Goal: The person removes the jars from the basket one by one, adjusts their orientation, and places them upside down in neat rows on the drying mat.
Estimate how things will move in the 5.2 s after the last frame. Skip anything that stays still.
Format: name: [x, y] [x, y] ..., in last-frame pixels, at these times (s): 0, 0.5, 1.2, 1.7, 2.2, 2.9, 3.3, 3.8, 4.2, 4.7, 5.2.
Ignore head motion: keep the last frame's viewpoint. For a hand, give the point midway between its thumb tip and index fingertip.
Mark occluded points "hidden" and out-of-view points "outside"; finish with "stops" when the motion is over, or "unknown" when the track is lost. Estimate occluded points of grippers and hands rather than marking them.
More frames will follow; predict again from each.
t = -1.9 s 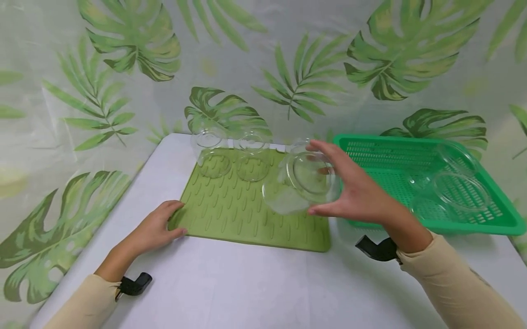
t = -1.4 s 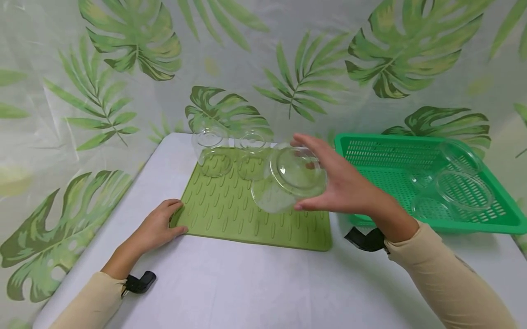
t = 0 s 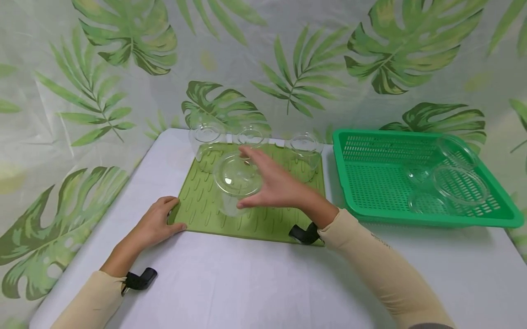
clear plastic jar: [237, 185] [228, 183] [215, 177] [206, 178] [199, 182] stops
right hand: [241, 176] [231, 173] [222, 167] [215, 167] [209, 170] [207, 170] [206, 171] [208, 170] [224, 166] [271, 157] [295, 154]

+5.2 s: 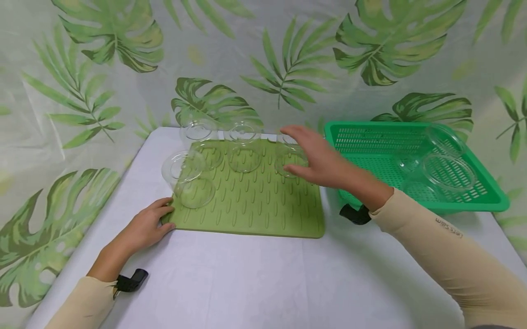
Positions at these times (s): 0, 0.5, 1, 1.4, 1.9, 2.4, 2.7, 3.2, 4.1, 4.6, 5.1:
clear plastic jar: [438, 180] [438, 180] [438, 180] [438, 180] [435, 179] [433, 179] [433, 179] [435, 177] [426, 151] [396, 138] [372, 132]
right hand: [286, 149] [336, 131] [399, 135] [454, 157] [452, 170] [450, 175] [448, 175] [448, 173] [435, 144] [409, 134] [379, 126]

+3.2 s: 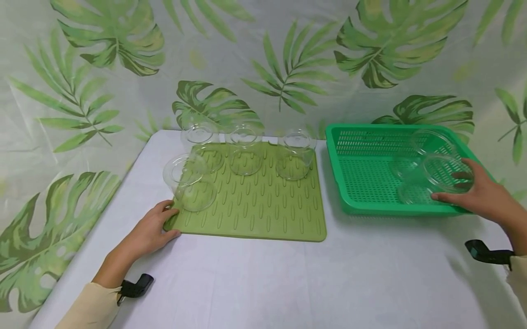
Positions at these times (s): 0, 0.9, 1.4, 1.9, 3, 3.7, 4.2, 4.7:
clear plastic jar: [436, 180] [428, 155] [398, 142] [374, 136] [348, 134] [343, 137] [332, 144] [312, 150]
right hand: [450, 175] [436, 147] [410, 137] [380, 129] [354, 135] [351, 136] [340, 143] [321, 150]

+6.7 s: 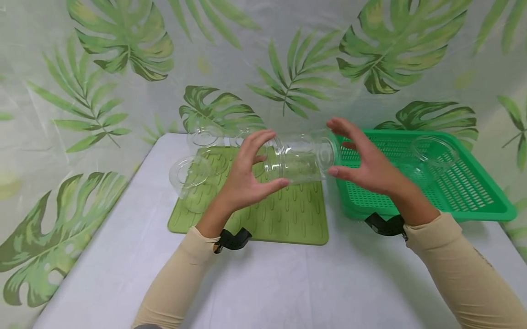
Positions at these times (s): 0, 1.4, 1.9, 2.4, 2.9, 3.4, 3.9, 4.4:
clear plastic jar: [301, 157] [299, 158] [305, 159] [307, 164] [309, 166] [309, 167] [303, 166] [301, 166]
left hand: [285, 158] [270, 153] [259, 168] [212, 214] [178, 212] [186, 214] [189, 218] [189, 222]
right hand: [329, 145] [326, 143] [332, 142] [333, 146] [331, 148] [324, 149] [317, 148] [314, 147]

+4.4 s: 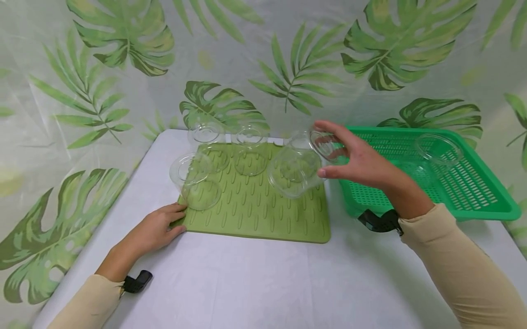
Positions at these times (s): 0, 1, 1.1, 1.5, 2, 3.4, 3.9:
clear plastic jar: [305, 164] [276, 172] [273, 173] [261, 179] [251, 182] hidden [242, 185]
right hand: [318, 145] [280, 159] [276, 161] [265, 166] [252, 170] unknown

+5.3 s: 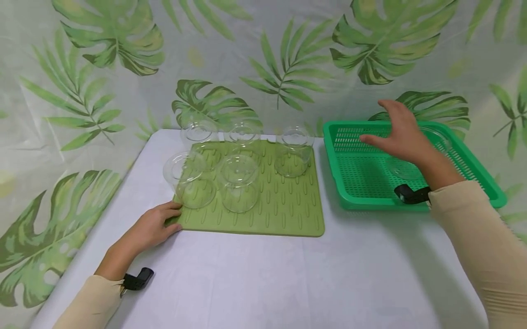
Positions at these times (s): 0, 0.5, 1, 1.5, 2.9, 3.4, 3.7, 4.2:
clear plastic jar: [420, 156] [420, 156] [420, 156] [418, 153] [413, 139] [414, 130] [412, 128] [406, 126]
right hand: [372, 118] [408, 118] [427, 133] [427, 140] [429, 127] [429, 120] [425, 118] [418, 117]

